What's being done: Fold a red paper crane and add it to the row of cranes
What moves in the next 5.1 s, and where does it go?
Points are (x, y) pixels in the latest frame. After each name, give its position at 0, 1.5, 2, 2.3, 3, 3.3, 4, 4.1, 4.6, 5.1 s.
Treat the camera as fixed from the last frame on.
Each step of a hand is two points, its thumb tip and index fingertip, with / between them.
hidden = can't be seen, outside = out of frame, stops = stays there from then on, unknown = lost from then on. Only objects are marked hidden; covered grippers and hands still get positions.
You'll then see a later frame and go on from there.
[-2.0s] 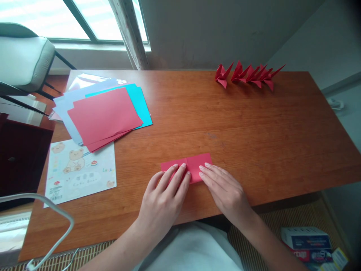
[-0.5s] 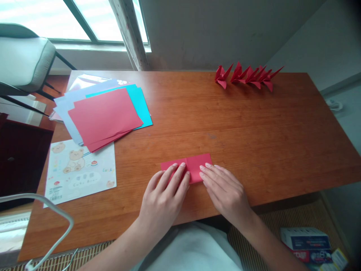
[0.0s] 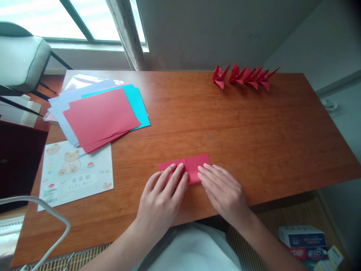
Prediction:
left hand: (181, 185)/(188, 174) (183, 185)/(188, 175) (181, 185)/(187, 173) (182, 186)/(189, 174) (197, 221)/(191, 178) (193, 230)/(191, 179) (181, 228)/(196, 182) (181, 228)/(196, 182) (185, 228)/(195, 181) (176, 227)/(183, 184)
right hand: (207, 184)/(196, 176) (208, 183)/(197, 177) (208, 183)/(197, 176) (207, 183)/(197, 176) (206, 189)/(193, 181) (206, 190)/(192, 182) (217, 196)/(203, 181) (224, 195)/(210, 180) (212, 197)/(199, 181) (213, 196)/(200, 181)

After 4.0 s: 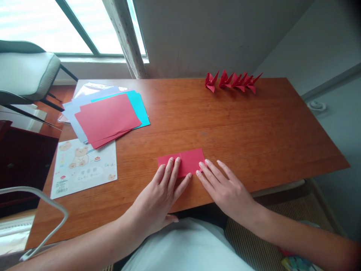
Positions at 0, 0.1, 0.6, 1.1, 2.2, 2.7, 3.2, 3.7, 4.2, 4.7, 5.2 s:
red origami paper sheet: (182, 164) (182, 164) (182, 165) (182, 164) (182, 162) (182, 163) (181, 162) (181, 163) (186, 180) (194, 160) (184, 163)
left hand: (178, 218)/(191, 173) (178, 218)/(191, 173) (182, 217)/(191, 173) (174, 217)/(180, 176) (179, 212)/(175, 178) (168, 200)/(160, 170) (154, 168)/(151, 153) (155, 168)/(155, 154) (140, 174)/(162, 158) (174, 164)/(165, 157) (167, 171)/(173, 161)
right hand: (210, 185)/(197, 173) (217, 184)/(203, 172) (206, 187)/(194, 172) (207, 185)/(195, 172) (212, 184)/(198, 172) (198, 166)/(195, 157) (177, 173)/(179, 153) (178, 169)/(178, 157) (189, 175)/(187, 172) (205, 146)/(204, 145) (190, 147)/(188, 139)

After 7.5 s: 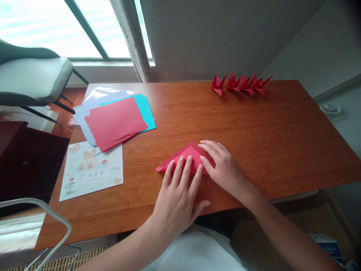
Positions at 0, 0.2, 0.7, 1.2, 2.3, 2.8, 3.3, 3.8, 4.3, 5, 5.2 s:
left hand: (210, 201)/(203, 167) (210, 196)/(203, 163) (208, 194)/(202, 162) stops
right hand: (204, 157)/(196, 146) (202, 149)/(197, 135) (203, 143)/(198, 130) (201, 142)/(197, 130) (195, 143)/(190, 144) (194, 145)/(195, 146) stops

